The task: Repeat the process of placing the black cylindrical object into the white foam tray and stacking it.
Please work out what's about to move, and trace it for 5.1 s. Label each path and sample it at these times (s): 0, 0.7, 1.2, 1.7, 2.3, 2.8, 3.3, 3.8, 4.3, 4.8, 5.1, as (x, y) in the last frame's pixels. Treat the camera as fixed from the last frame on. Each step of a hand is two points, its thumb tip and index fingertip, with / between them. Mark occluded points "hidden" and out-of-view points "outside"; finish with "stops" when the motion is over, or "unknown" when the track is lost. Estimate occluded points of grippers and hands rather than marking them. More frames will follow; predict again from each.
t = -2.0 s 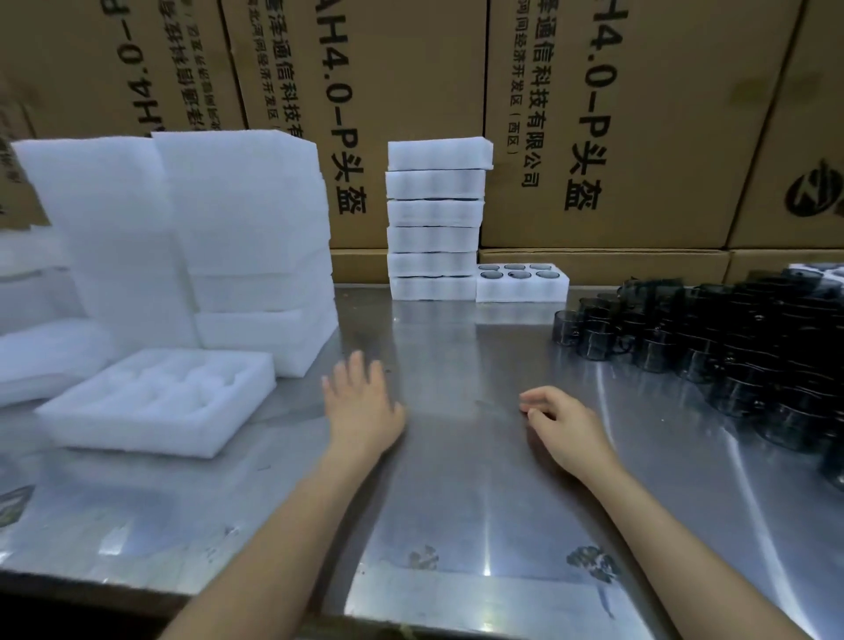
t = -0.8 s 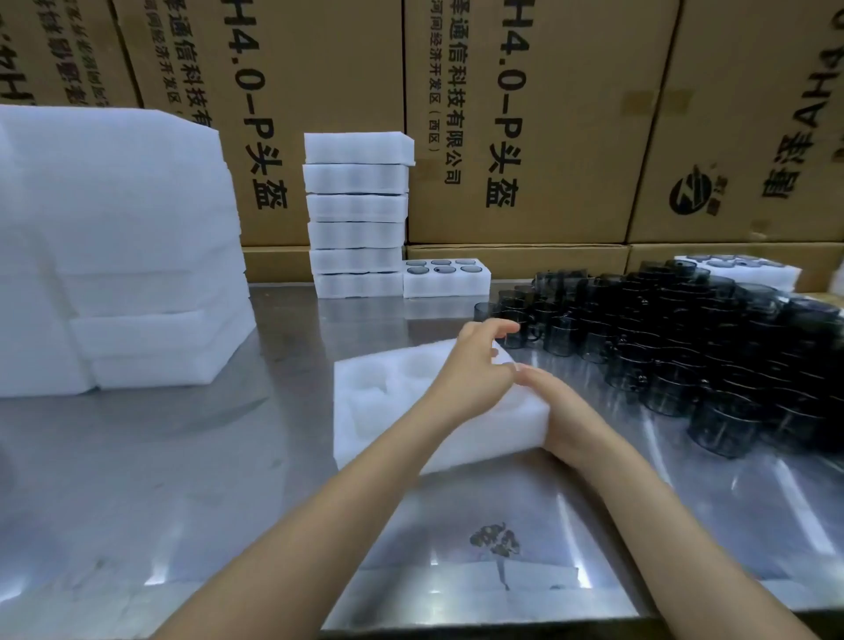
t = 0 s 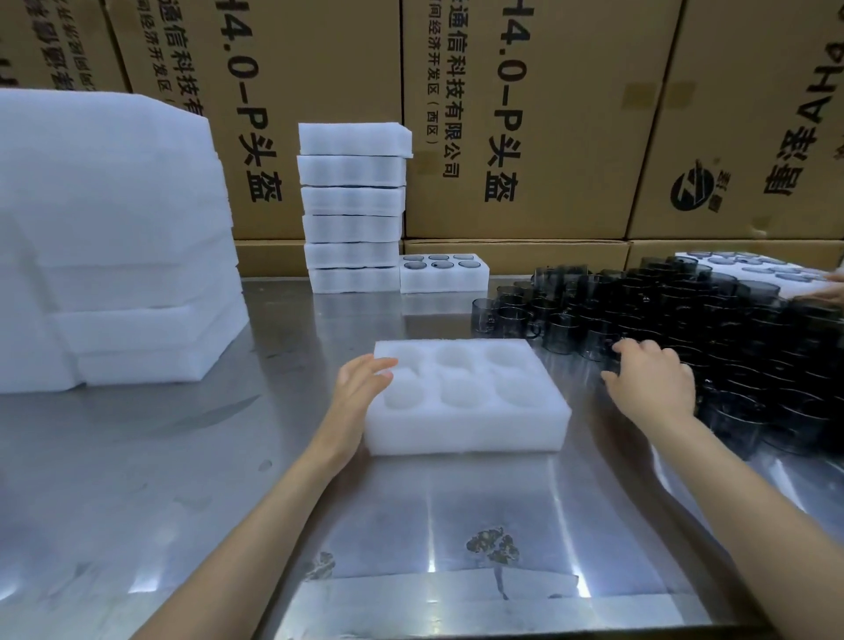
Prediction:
dark glass mug: (633, 367) (417, 332) (406, 354) stops
dark glass mug: hidden hidden hidden hidden hidden (512, 324) (504, 289) (481, 325) (464, 352) (466, 356) (466, 360)
left hand: (394, 371)/(402, 362) (379, 377)/(382, 352) (378, 388)/(381, 350) (391, 365)/(402, 323) (371, 359)/(395, 336) (390, 376)/(405, 350) (379, 384)/(407, 350) (390, 358)/(409, 348) (451, 362)/(463, 318) (454, 365)/(460, 319) (445, 366)/(464, 321)
right hand: (609, 367)/(623, 348) (412, 321)/(431, 334) (393, 350)/(413, 360) (425, 357)/(413, 327) (446, 329)/(437, 319) (512, 328)/(509, 313) (518, 285)/(513, 282) (469, 307)/(472, 321) (440, 341)/(447, 343) (460, 314)/(454, 336) (481, 342)/(464, 324)

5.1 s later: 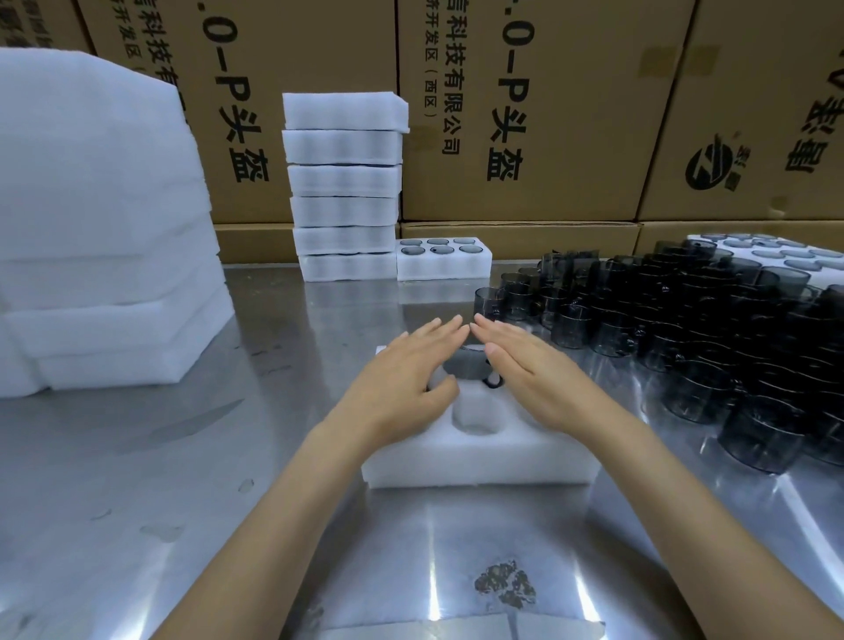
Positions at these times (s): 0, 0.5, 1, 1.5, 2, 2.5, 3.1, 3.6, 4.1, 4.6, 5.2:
dark glass mug: hidden hidden (566, 322) (558, 320) (535, 329) (533, 354) (532, 363) stops
dark glass mug: hidden hidden hidden hidden hidden hidden hidden hidden (643, 376) (620, 352) (558, 402)
left hand: (448, 370)/(469, 318) (441, 380)/(469, 354) (384, 329)/(413, 316) (384, 336)/(412, 329) (385, 336)/(407, 324) (407, 336)/(421, 317) (519, 397)/(531, 354) (507, 355)/(509, 337) (487, 393)/(492, 400) (484, 410)/(484, 419) (484, 410)/(486, 417)
right hand: (488, 343)/(468, 321) (471, 373)/(456, 347) (564, 319)/(567, 300) (549, 332)/(556, 350) (549, 328)/(541, 336) (539, 333)/(519, 326) (556, 384)/(522, 355) (611, 356)/(615, 322) (625, 378)/(638, 342) (599, 365)/(620, 304) (557, 430)/(524, 363)

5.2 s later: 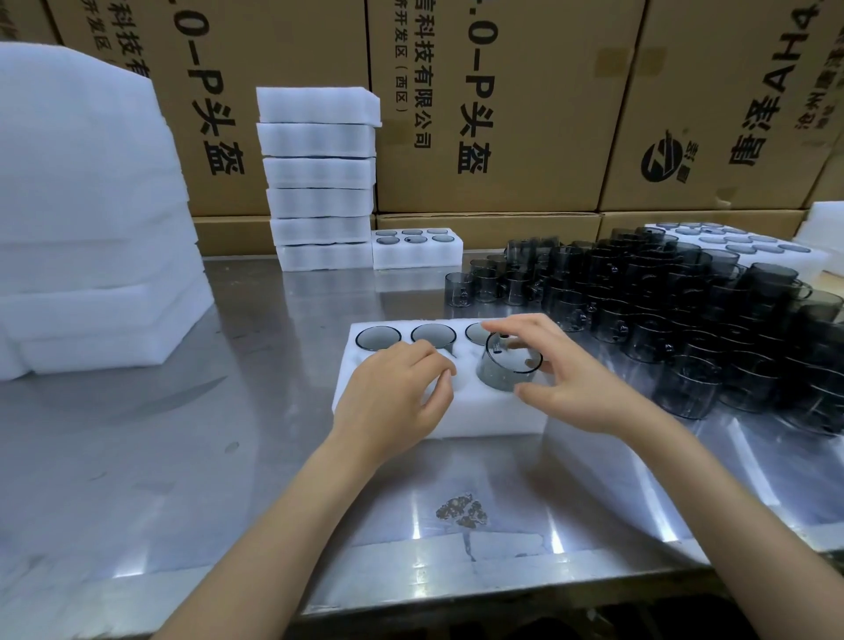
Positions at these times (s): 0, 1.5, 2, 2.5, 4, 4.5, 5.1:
dark glass mug: hidden hidden (590, 378) (470, 346) (436, 374) (439, 376) (432, 376)
left hand: (444, 369)/(448, 378) (478, 421)/(479, 380) (457, 393)/(466, 368) (387, 354)/(403, 332) (415, 391)/(428, 371) (416, 403)/(427, 369) (341, 348)/(373, 334)
right hand: (509, 386)/(479, 328) (556, 358)/(561, 325) (583, 378)/(585, 361) (470, 340)/(472, 328) (447, 391)/(434, 345) (455, 369)/(439, 349) (621, 344)/(640, 337)

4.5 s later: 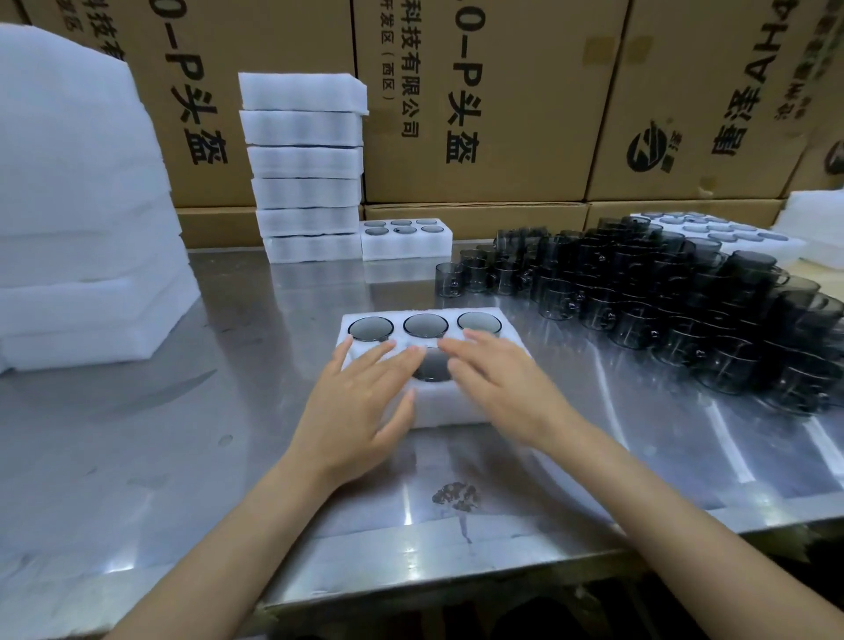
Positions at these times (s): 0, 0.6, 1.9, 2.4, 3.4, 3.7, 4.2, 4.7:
white foam tray: (433, 372) (433, 372) (433, 372) (433, 372) (432, 365) (432, 334) (448, 202) (417, 199)
dark glass mug: (371, 329) (371, 329) (371, 329) (371, 329) (371, 329) (366, 303) (396, 176) (387, 184)
dark glass mug: (426, 326) (426, 326) (426, 326) (426, 326) (426, 326) (421, 296) (437, 174) (416, 180)
dark glass mug: (479, 323) (479, 323) (479, 323) (479, 323) (479, 323) (476, 292) (479, 177) (446, 178)
dark glass mug: (496, 357) (496, 357) (496, 357) (496, 357) (496, 357) (486, 317) (491, 183) (445, 185)
dark glass mug: (433, 364) (425, 364) (425, 364) (425, 364) (425, 364) (429, 330) (448, 185) (416, 189)
dark glass mug: (634, 326) (631, 326) (363, 352) (367, 357) (368, 368) (365, 339) (400, 186) (384, 192)
left hand: (410, 392)/(420, 358) (334, 338)/(365, 324) (356, 355)/(351, 317) (369, 386)/(364, 324) (345, 368)/(346, 352) (358, 343)/(367, 321) (348, 293)/(329, 288) (349, 285)/(347, 276)
right hand: (448, 357)/(432, 338) (609, 330)/(627, 324) (381, 350)/(379, 349) (380, 374)/(365, 319) (504, 347)/(490, 364) (498, 332)/(499, 325) (494, 186)/(500, 202) (443, 186)/(455, 192)

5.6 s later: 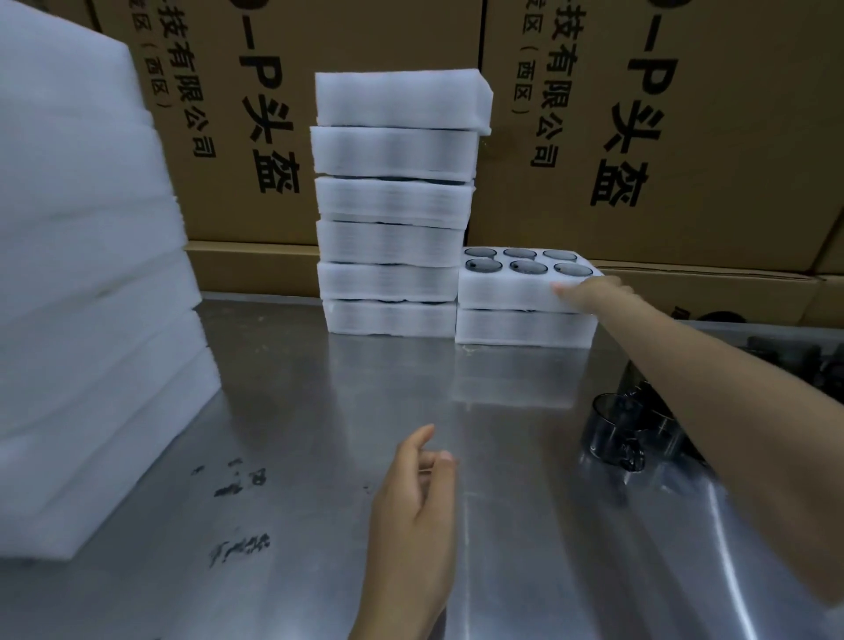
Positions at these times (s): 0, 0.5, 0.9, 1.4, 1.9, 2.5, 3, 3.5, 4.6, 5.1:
white foam tray: (63, 59) (63, 59) (63, 59) (10, 91) outside outside hidden hidden hidden hidden
left hand: (446, 452)/(448, 427) (442, 452)/(443, 429) outside/(472, 628) outside unknown
right hand: (555, 268)/(610, 281) (492, 502)/(493, 461) outside/(494, 638) outside outside outside outside outside (413, 636)/outside outside

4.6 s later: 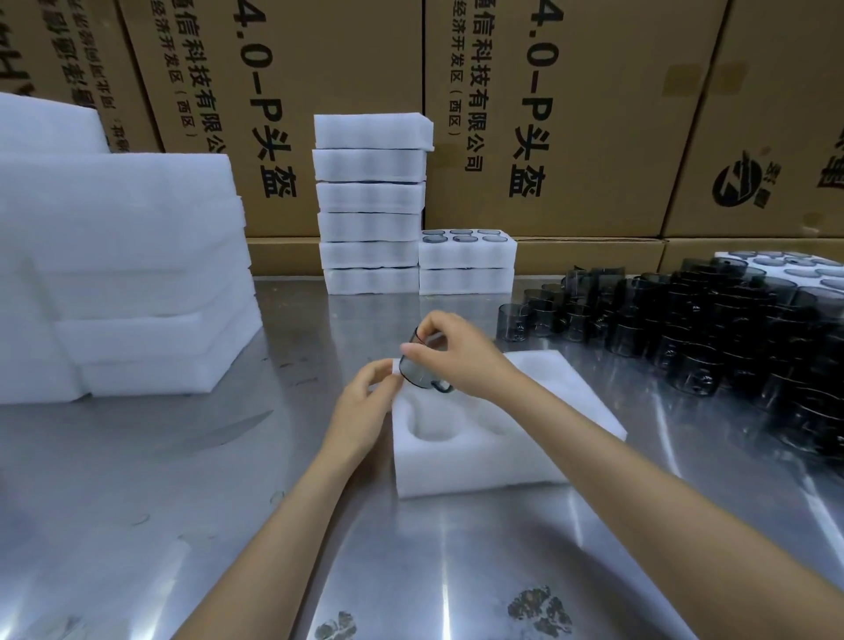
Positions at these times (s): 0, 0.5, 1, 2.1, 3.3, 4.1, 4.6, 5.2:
dark glass mug: (426, 360) (435, 370) stops
dark glass mug: (512, 322) (512, 322) (512, 322) (512, 322) (497, 357) (503, 374) stops
left hand: (396, 371)/(407, 362) (403, 369)/(412, 362) (429, 382)/(448, 351) (386, 363)/(388, 358) (428, 395)/(412, 352) (510, 406)/(506, 348) (489, 362)/(488, 331) (415, 383)/(428, 351)
right hand: (399, 345)/(419, 345) (397, 365)/(418, 359) (467, 388)/(439, 358) (518, 327)/(515, 313) (511, 352)/(510, 357) (525, 380)/(490, 349) (543, 345)/(525, 323) (662, 359)/(661, 358)

